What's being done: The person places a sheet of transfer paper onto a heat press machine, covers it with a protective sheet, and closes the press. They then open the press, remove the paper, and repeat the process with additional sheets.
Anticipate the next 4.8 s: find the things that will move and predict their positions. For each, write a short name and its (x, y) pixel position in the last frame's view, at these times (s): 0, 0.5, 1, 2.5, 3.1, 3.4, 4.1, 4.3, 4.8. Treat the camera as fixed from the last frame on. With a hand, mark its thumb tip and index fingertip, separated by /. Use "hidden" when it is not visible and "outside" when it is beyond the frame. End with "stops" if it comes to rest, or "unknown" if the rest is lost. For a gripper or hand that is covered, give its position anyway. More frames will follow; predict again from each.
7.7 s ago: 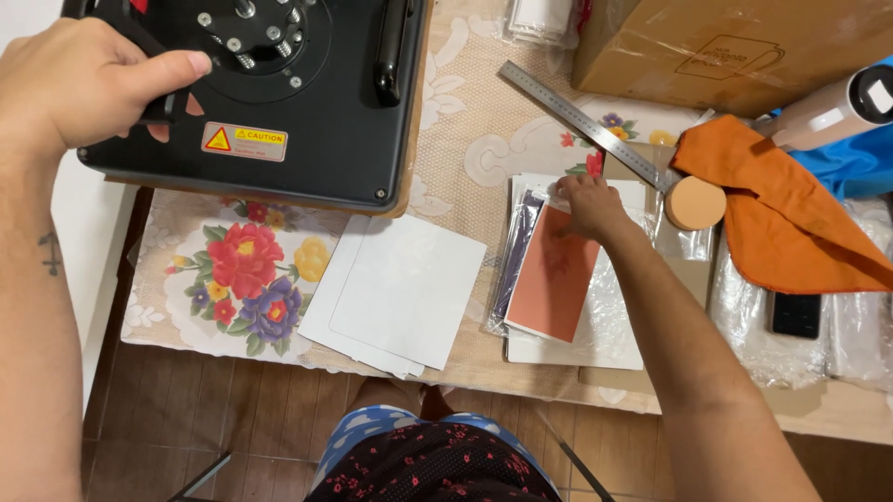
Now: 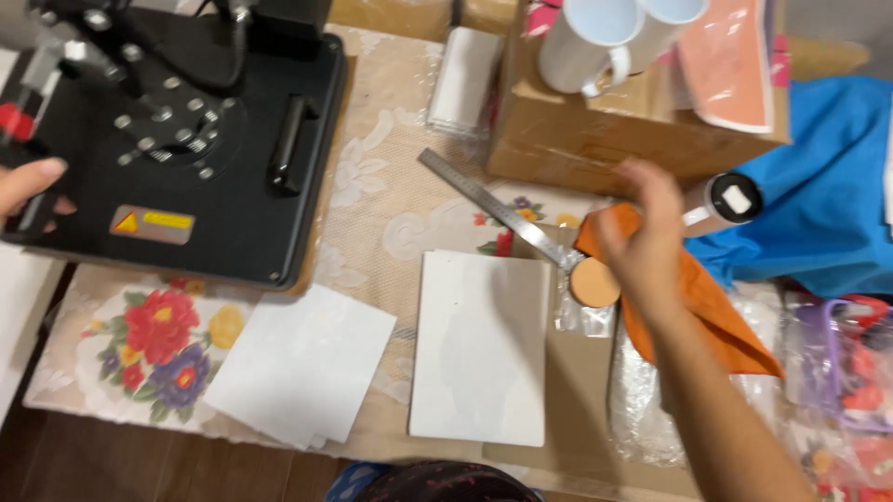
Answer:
small loose stack of white paper sheets: (304, 365) (304, 365) (304, 365) (296, 367) (284, 370) (323, 372) (483, 323) (481, 323) (472, 330)
left hand: (59, 163)/(71, 206) (74, 149)/(20, 224) (60, 153)/(7, 229) (46, 155)/outside (55, 151)/(9, 215) (72, 156)/(42, 214) (76, 149)/outside (74, 150)/(5, 225) (62, 167)/(44, 207)
right hand: (608, 205)/(621, 168) (418, 321)/(470, 309) (396, 284)/(426, 266) (299, 338)/(322, 294) (288, 343)/(312, 322) (338, 359)/(345, 347) (528, 318)/(545, 324) (526, 300)/(551, 293) (253, 380)/(275, 333)

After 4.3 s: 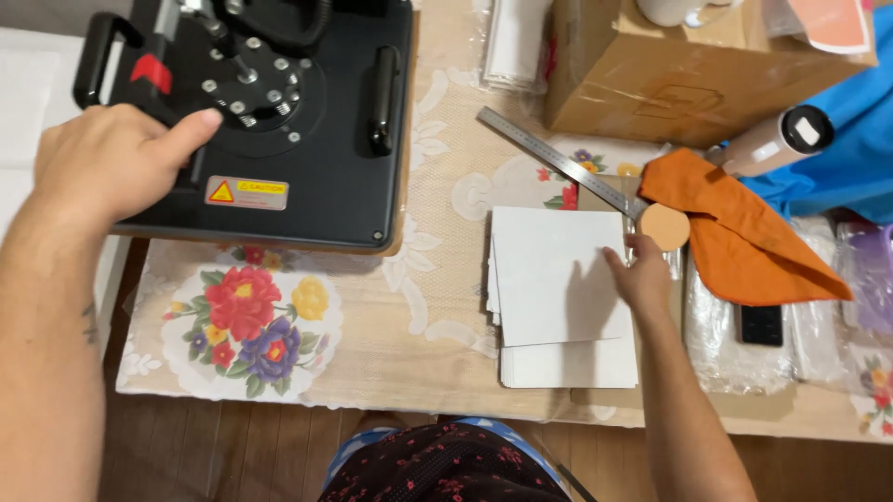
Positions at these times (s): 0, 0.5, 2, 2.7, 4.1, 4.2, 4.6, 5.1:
left hand: (211, 114)/(150, 196) (222, 127)/(183, 175) (232, 132)/(170, 186) (225, 140)/(172, 178) (189, 175)/(154, 229) (188, 170)/(153, 223) (194, 162)/(134, 217) (211, 153)/(198, 196)
right hand: (607, 248)/(627, 241) (351, 347)/(365, 301) (268, 350)/(270, 297) (232, 404)/(216, 388) unknown

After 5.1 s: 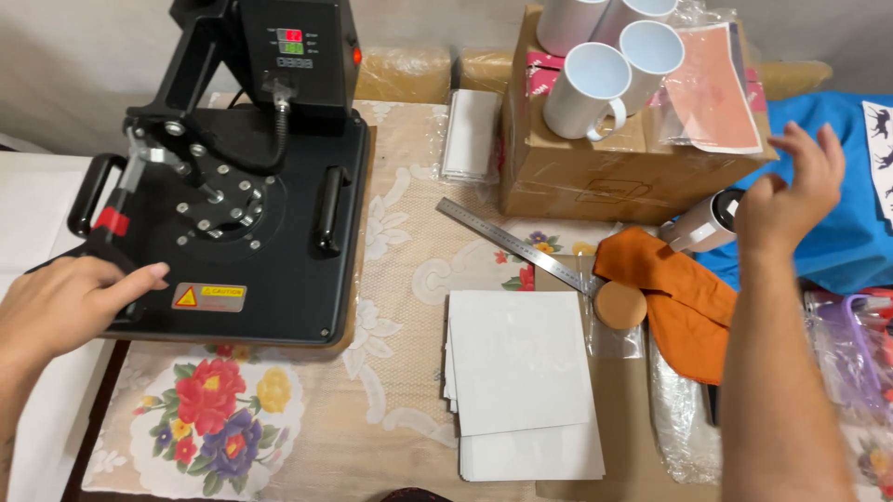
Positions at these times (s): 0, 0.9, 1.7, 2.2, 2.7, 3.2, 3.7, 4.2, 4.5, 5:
left hand: (163, 267)/(156, 301) (159, 276)/(137, 308) (84, 318)/(100, 337) (23, 301)/(79, 321) outside/(24, 257) outside/(23, 254) (109, 190)/(80, 175) (108, 185)/(95, 165) (123, 182)/(109, 165) (122, 188)/(111, 174)
right hand: (776, 188)/(767, 142) (298, 405)/(304, 371) (111, 444)/(134, 419) outside/(27, 297) outside outside/(9, 228) (53, 249)/(104, 280) outside/(74, 315) (30, 313)/(98, 318) (44, 309)/(117, 320)

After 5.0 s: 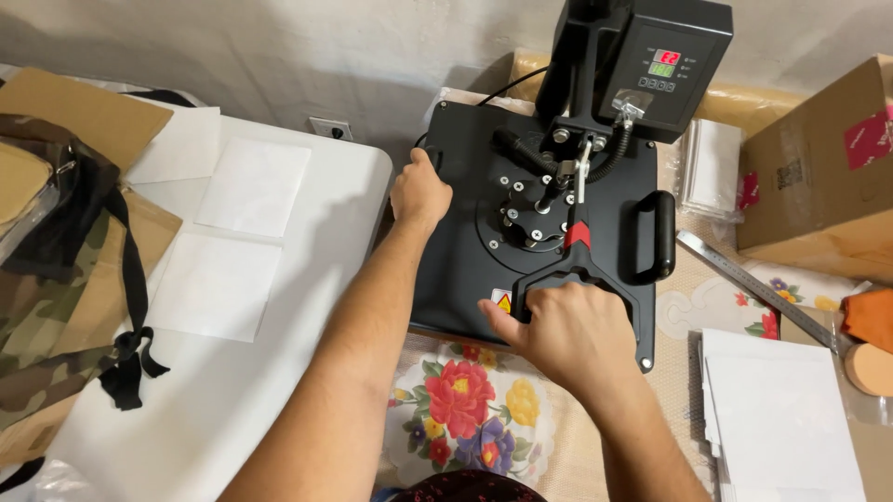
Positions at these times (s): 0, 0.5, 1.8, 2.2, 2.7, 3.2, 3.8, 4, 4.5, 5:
left hand: (435, 183)/(421, 167) (439, 185)/(423, 168) (437, 185)/(422, 170) (438, 185)/(421, 168) (430, 185)/(423, 174) (437, 186)/(422, 171) (439, 182)/(423, 170) (443, 179)/(423, 169) (446, 181)/(425, 145) (455, 186)/(440, 138)
right hand: (487, 313)/(547, 333) (486, 341)/(543, 337) (508, 320)/(540, 333) (508, 320)/(539, 335) (497, 311)/(551, 341) (505, 325)/(537, 336) (507, 323)/(540, 334) (507, 324)/(539, 335) (503, 319)/(541, 336) (495, 310)/(547, 335)

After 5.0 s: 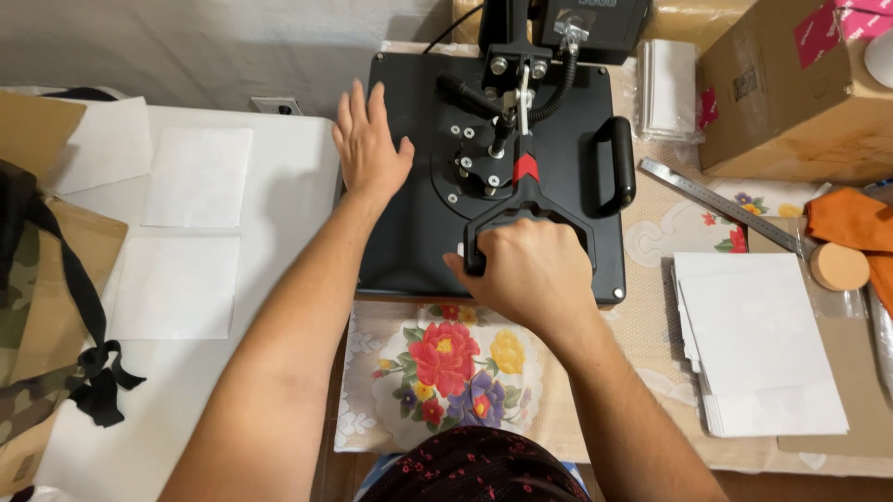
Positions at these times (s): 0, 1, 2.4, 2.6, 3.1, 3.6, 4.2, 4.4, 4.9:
left hand: (401, 139)/(376, 89) (388, 131)/(364, 95) (382, 130)/(358, 110) (386, 131)/(364, 111) (399, 162)/(377, 100) (403, 158)/(367, 103) (394, 136)/(375, 138) (395, 142)/(369, 136) (388, 151)/(377, 144)

